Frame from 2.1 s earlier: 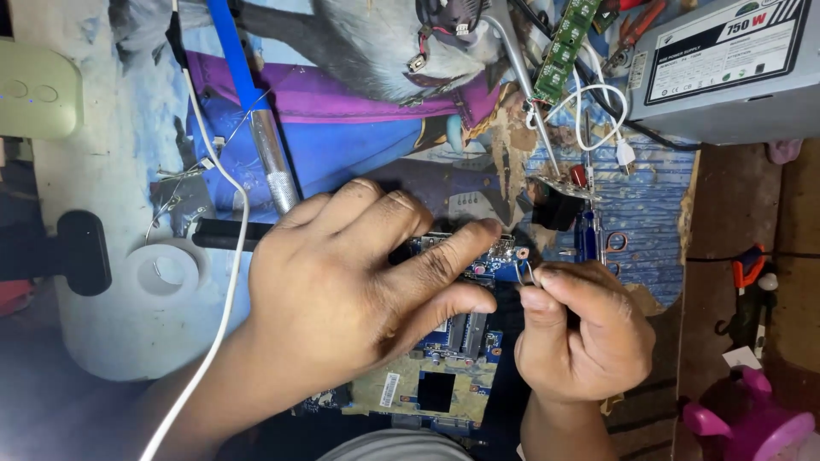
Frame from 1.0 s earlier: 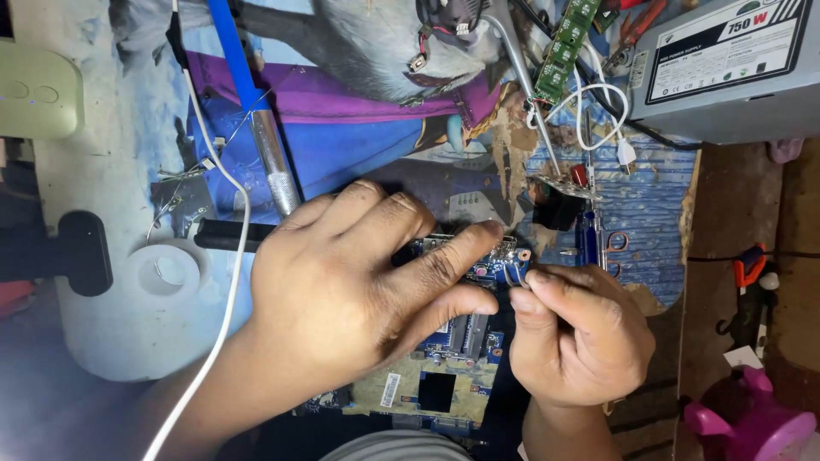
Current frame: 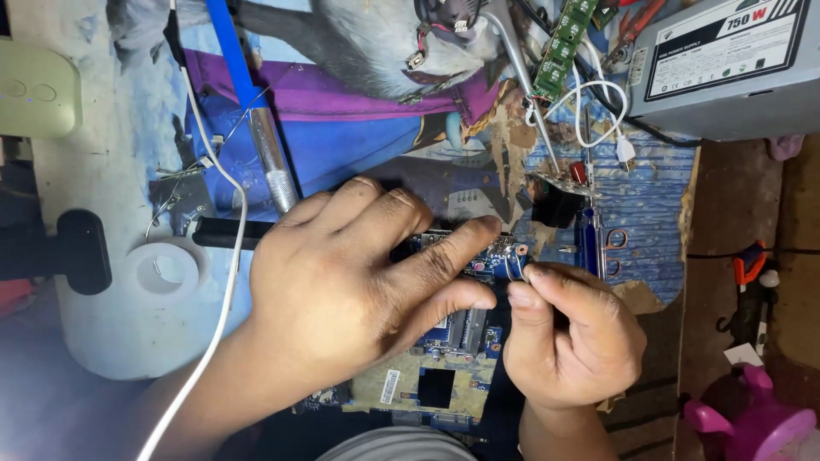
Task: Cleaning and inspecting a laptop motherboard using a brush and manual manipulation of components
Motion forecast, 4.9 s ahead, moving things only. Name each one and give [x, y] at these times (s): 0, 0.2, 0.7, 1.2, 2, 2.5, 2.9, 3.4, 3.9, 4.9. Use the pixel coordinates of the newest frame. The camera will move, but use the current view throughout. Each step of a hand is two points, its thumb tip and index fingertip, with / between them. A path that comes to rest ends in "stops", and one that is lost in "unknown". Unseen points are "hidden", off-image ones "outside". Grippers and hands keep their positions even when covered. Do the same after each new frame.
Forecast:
blue laptop motherboard: [430, 337] [430, 336] [433, 345] [431, 343] [420, 358] [432, 357] [417, 360] [416, 357] [414, 339] [408, 336]
metal tweezers: [515, 270] [529, 275] [579, 273] [583, 207] hidden hidden [535, 260] [535, 260] [535, 260] hidden
grey brush with black bristles and pointed handle: [512, 54] [512, 54] [512, 54] [512, 54] [512, 54] [512, 54] [495, 3] outside outside [526, 271]
left hand: [498, 303]/[495, 220] [499, 298]/[493, 219] [502, 310]/[480, 217] [499, 302]/[474, 215] [480, 314]/[453, 222] [488, 311]/[463, 220] [479, 303]/[457, 219] [482, 306]/[458, 220] [486, 288]/[453, 203] [454, 256]/[429, 196]
right hand: [523, 288]/[544, 274] [535, 289]/[554, 276] [537, 289]/[569, 247] [578, 226]/[584, 186] [607, 199]/[608, 196] [540, 109]/[554, 95] [503, 59]/[511, 7] outside/[524, 8] [556, 55]/[533, 66] [608, 236]/[568, 226]

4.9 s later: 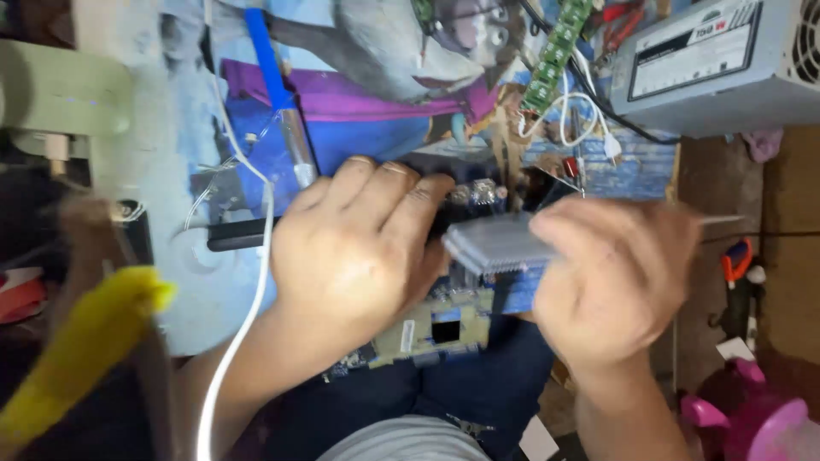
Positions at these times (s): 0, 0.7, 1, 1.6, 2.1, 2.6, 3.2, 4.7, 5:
blue laptop motherboard: [429, 301] [433, 300] [437, 309] [443, 308] [439, 305] [431, 316] [442, 328] [558, 231] [485, 187]
grey brush with black bristles and pointed handle: [532, 238] [615, 214] [603, 237] [596, 230] [570, 267] [527, 237] [697, 270] outside [712, 364]
left hand: [468, 231]/[446, 179] [495, 246]/[445, 186] [463, 235]/[448, 188] [479, 241]/[450, 191] [493, 235]/[446, 189] [498, 245]/[446, 194] [504, 264]/[452, 202] [549, 393]/[577, 357] [504, 329]/[520, 299]
right hand: [600, 213]/[566, 206] [631, 208]/[607, 206] [624, 225]/[587, 215] [595, 221]/[562, 215] [559, 263]/[546, 250] [530, 243]/[524, 240] [626, 268]/[631, 226] [787, 377]/outside [643, 336]/[628, 320]

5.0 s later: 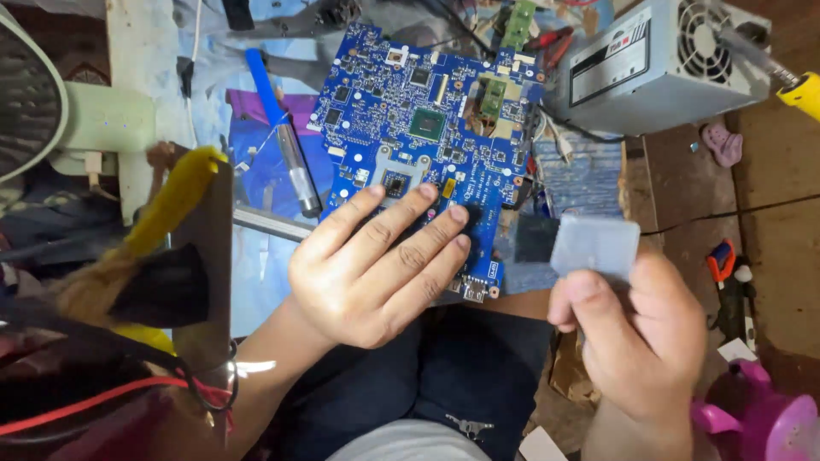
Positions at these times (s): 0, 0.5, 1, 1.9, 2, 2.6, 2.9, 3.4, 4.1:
blue laptop motherboard: [429, 156] [422, 148] [422, 156] [402, 139] [398, 139] stops
grey brush with black bristles and pointed handle: [593, 256] [518, 243] [521, 240] [524, 248] [459, 240] [523, 234] [455, 248] [460, 237] [455, 207]
left hand: [454, 264]/[467, 243] [440, 261]/[457, 239] [375, 326]/[349, 306] [395, 215]/[390, 181] [393, 215]/[387, 181] [390, 212]/[387, 191] [386, 213]/[374, 179] stops
right hand: [574, 272]/[566, 267] [471, 257]/[493, 239] [472, 250]/[493, 224] [500, 249]/[518, 228] [463, 244]/[478, 216] [517, 241]/[505, 210] [475, 235]/[454, 216] [447, 208]/[442, 233] [445, 196]/[422, 244]

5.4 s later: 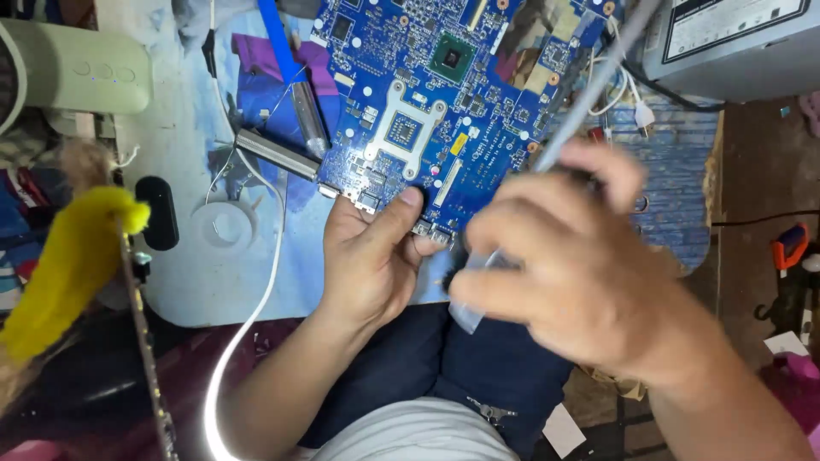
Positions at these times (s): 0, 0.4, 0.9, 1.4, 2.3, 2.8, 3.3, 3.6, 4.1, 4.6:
blue laptop motherboard: [436, 102] [435, 105] [379, 93] [375, 96] [388, 96] [402, 100] [406, 103] [412, 105] [415, 106] [419, 109]
metal tweezers: [530, 200] [530, 200] hidden hidden [570, 257] [522, 236] [499, 234] [498, 241] [500, 252] [491, 249]
grey brush with black bristles and pointed handle: [506, 237] [669, 240] [521, 207] [625, 206] [542, 204] stops
left hand: [415, 192]/[395, 143] [415, 199]/[392, 146] [391, 200]/[359, 144] [384, 202]/[354, 143] [390, 202]/[363, 146] [401, 200]/[385, 155] [403, 202]/[382, 155] [401, 205]/[374, 156] [403, 203]/[376, 153] [405, 204]/[386, 155]
right hand: [504, 236]/[476, 277] [630, 251]/[677, 225] [521, 222]/[532, 199] [488, 198]/[509, 190] [604, 191]/[613, 170] [512, 260]/[508, 226] [504, 249]/[501, 237] [510, 253]/[505, 240] [503, 260]/[527, 244] [504, 255]/[508, 242]

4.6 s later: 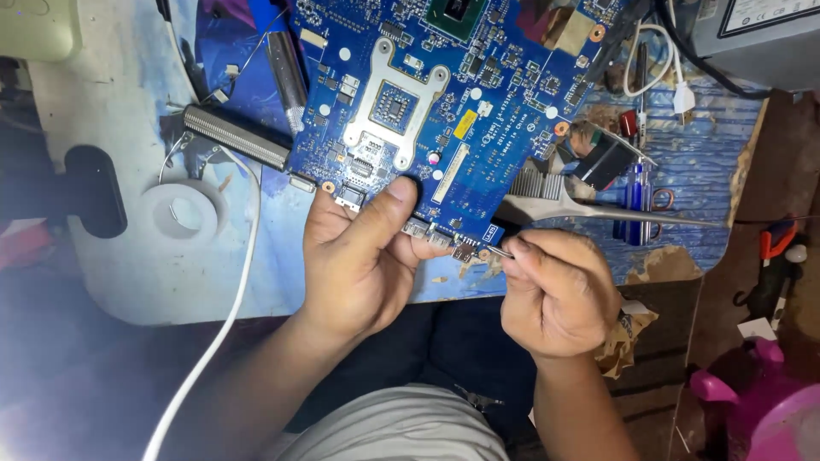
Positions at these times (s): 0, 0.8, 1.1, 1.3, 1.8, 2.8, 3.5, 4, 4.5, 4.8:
blue laptop motherboard: [427, 77] [433, 82] [431, 80] [434, 79] [439, 82] [440, 81] [444, 83] [446, 87] stops
left hand: [404, 193]/[383, 132] [408, 188]/[387, 131] [409, 187]/[385, 125] [410, 189]/[392, 127] [411, 186]/[393, 124] [412, 186]/[393, 125] [417, 189]/[398, 127] [421, 190]/[405, 138] stops

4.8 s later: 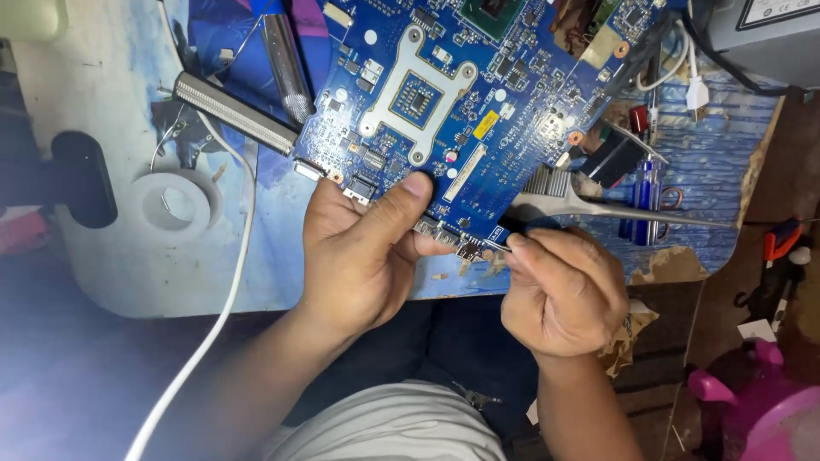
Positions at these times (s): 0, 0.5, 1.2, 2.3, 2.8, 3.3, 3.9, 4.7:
left hand: [421, 184]/[408, 130] [421, 183]/[400, 125] [426, 185]/[420, 136] [428, 182]/[416, 131] [426, 182]/[414, 131] [428, 185]/[418, 133] [428, 185]/[421, 134] [430, 185]/[424, 138]

